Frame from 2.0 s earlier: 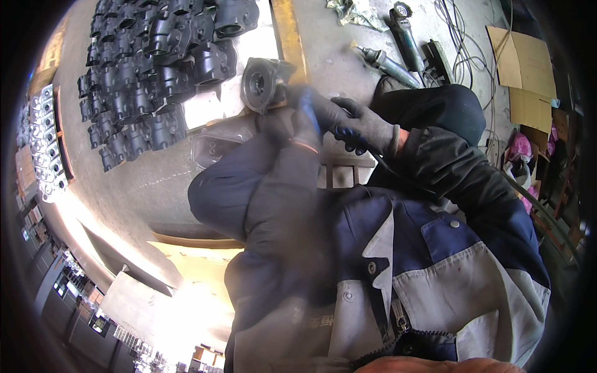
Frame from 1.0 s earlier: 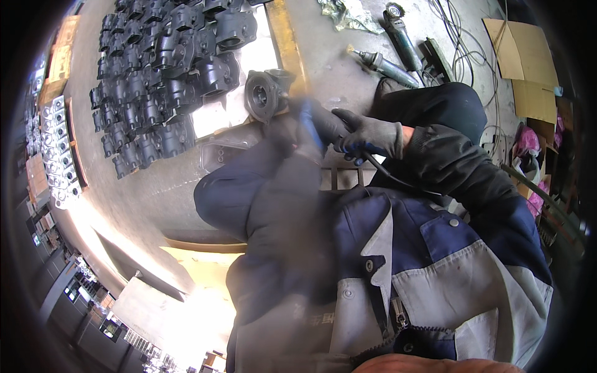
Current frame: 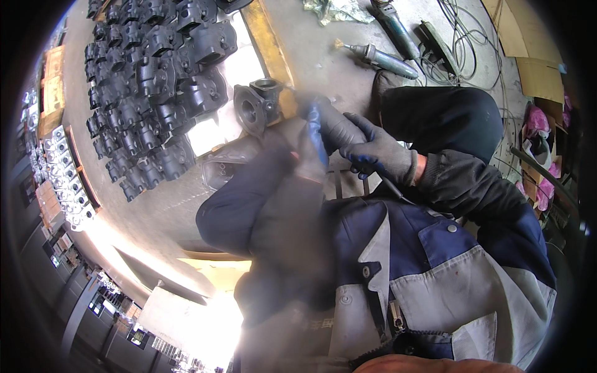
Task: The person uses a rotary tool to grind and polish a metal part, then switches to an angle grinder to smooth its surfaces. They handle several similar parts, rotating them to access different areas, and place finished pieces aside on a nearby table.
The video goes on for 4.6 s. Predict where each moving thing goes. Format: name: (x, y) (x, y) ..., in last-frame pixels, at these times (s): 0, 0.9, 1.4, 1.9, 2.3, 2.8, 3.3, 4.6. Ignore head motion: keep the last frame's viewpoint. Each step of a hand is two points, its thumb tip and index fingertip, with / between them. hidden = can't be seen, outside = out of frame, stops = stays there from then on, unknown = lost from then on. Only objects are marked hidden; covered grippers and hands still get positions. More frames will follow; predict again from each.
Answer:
black flanged metal casting: (257, 105) (254, 95) (250, 99) (187, 149) (217, 183) (230, 172) stops
large gray straight rotary grinder: (337, 129) (415, 71) (495, 68) (484, 130) (492, 148) (459, 123) (422, 100) (341, 57)
left hand: (316, 107)/(326, 105) (260, 110)/(256, 106) (259, 120)/(258, 107) (205, 170)/(189, 151) (238, 193)/(232, 186) (256, 166)/(250, 162) (207, 183)/(201, 179) (217, 197)/(200, 180)
right hand: (344, 153)/(343, 116) (442, 109)/(436, 66) (516, 102)/(500, 70) (484, 136)/(472, 136) (488, 131)/(475, 117) (481, 132)/(477, 122) (425, 136)/(436, 110) (398, 47)/(410, 39)

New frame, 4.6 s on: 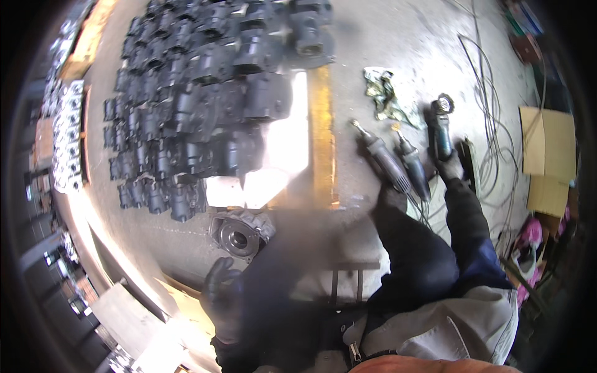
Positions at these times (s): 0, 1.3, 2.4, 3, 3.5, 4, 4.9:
teal angle grinder with red disc: (442, 131) (279, 278) (277, 239) (269, 240) (270, 240) (273, 252) (273, 255)
left hand: (235, 280)/(221, 259) (259, 280)/(279, 264) (292, 228)/(293, 228) (276, 231)/(273, 226) (281, 230)/(281, 229) (276, 239)/(280, 232) (284, 238)/(286, 237)
right hand: (434, 155)/(447, 148) (302, 294)/(295, 276) (286, 258)/(286, 242) (286, 254)/(282, 243) (282, 257)/(277, 242) (288, 265)/(284, 250) (289, 273)/(285, 255)

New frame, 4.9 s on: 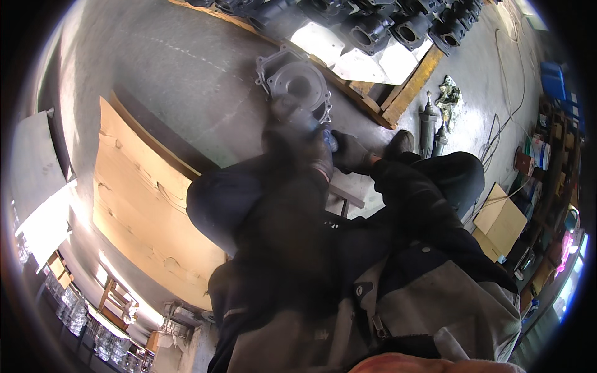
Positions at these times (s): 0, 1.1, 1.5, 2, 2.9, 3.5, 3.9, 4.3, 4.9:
teal angle grinder with red disc: (312, 131) (326, 127) (326, 137) (326, 127) (317, 116) (317, 115) (321, 119) (322, 114) (334, 113)
left hand: (323, 125)/(317, 127) (338, 127)/(328, 125) (336, 129)/(334, 134) (334, 128)/(320, 128) (323, 113)/(309, 111) (322, 114)/(310, 113) (333, 116)/(318, 121) (336, 114)/(320, 121) (348, 111)/(334, 109)
right hand: (323, 157)/(323, 139) (329, 156)/(333, 142) (329, 162)/(332, 149) (324, 154)/(326, 141) (316, 138)/(319, 126) (319, 138)/(322, 127) (322, 149)/(322, 132) (327, 145)/(324, 133) (332, 143)/(335, 124)

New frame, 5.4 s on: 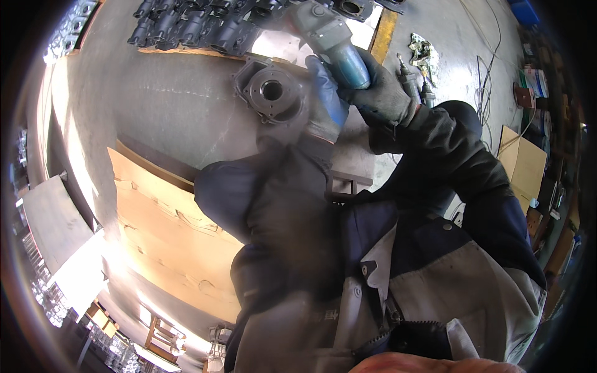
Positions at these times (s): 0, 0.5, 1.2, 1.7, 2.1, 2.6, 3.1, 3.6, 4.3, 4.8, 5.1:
black flanged metal casting: (273, 93) (273, 93) (260, 96) (296, 69) (321, 60) (323, 53) (340, 42) stops
teal angle grinder with red disc: (342, 56) (352, 48) (422, 35) (438, 44) (456, 51) (451, 47) (413, 59) (387, 78) (360, 77) (361, 75) (359, 86)
left hand: (319, 62)/(343, 50) (292, 87)/(307, 75) (271, 114)/(262, 104) (284, 65)/(288, 68) (313, 53)/(312, 56) (318, 49)/(314, 51) (375, 46)/(393, 59) (368, 55)/(379, 67) (361, 69)/(364, 71) (365, 63)/(365, 66) (356, 77)/(359, 81)
right hand: (340, 90)/(344, 50) (347, 68)/(341, 41) (415, 31)/(399, 18) (435, 35)/(424, 21) (461, 41)/(443, 33) (451, 41)/(436, 34) (407, 60)/(399, 54) (384, 82)/(384, 64) (354, 83)/(359, 75) (352, 77)/(355, 72) (350, 97)/(358, 82)

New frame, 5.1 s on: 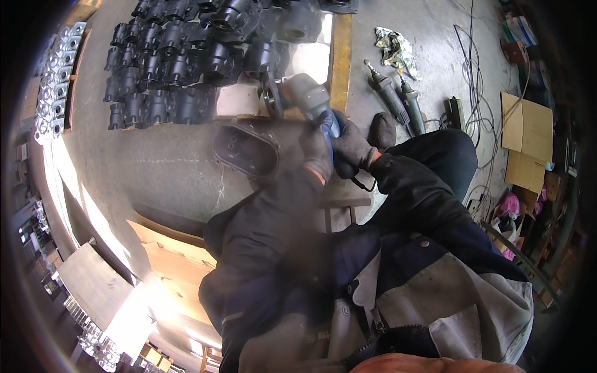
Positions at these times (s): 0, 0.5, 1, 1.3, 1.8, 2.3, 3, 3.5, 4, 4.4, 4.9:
black flanged metal casting: (279, 96) (279, 96) (279, 96) (279, 96) (279, 96) (279, 96) (288, 91) (286, 113) (277, 99) (269, 105) (275, 101)
teal angle grinder with red disc: (326, 120) (341, 129) (328, 110) (330, 128) (326, 111) (349, 115) (383, 51) (406, 49) (411, 51) (399, 62) (333, 104)
left hand: (319, 114)/(325, 115) (342, 124)/(338, 124) (327, 104)/(329, 104) (326, 123)/(329, 123) (326, 103)/(327, 103) (351, 114)/(346, 110) (254, 65)/(263, 73) (273, 94)/(286, 97) (272, 115)/(270, 110) (268, 128)/(263, 126) (321, 115)/(333, 109)
right hand: (318, 137)/(325, 114) (329, 146)/(338, 122) (319, 121)/(326, 104) (323, 146)/(329, 118) (316, 122)/(324, 103) (335, 132)/(345, 109) (366, 64)/(367, 41) (397, 54)/(388, 37) (400, 52)/(392, 38) (387, 73)/(381, 56) (331, 133)/(326, 106)

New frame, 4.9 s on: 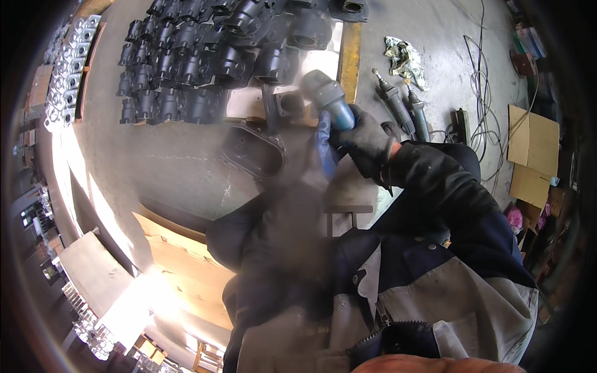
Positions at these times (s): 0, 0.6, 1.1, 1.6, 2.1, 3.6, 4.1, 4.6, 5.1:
black flanged metal casting: (285, 104) (285, 104) (285, 104) (285, 104) (285, 104) (276, 114) (271, 124) (250, 173) (246, 167)
teal angle grinder with red disc: (339, 112) (318, 120) (336, 129) (326, 125) (349, 109) (400, 84) (398, 78) (385, 79) (383, 80)
left hand: (326, 122)/(339, 116) (315, 119)/(321, 117) (330, 136)/(332, 125) (320, 127)/(328, 123) (326, 114)/(343, 108) (265, 128)/(267, 118) (250, 162)/(235, 136) (215, 225)/(209, 197) (199, 204)/(187, 186)
right hand: (335, 140)/(332, 113) (314, 137)/(315, 117) (335, 141)/(335, 127) (320, 142)/(325, 119) (339, 129)/(336, 112) (388, 93)/(384, 74) (383, 91)/(380, 71) (369, 91)/(369, 68) (367, 93)/(367, 72)

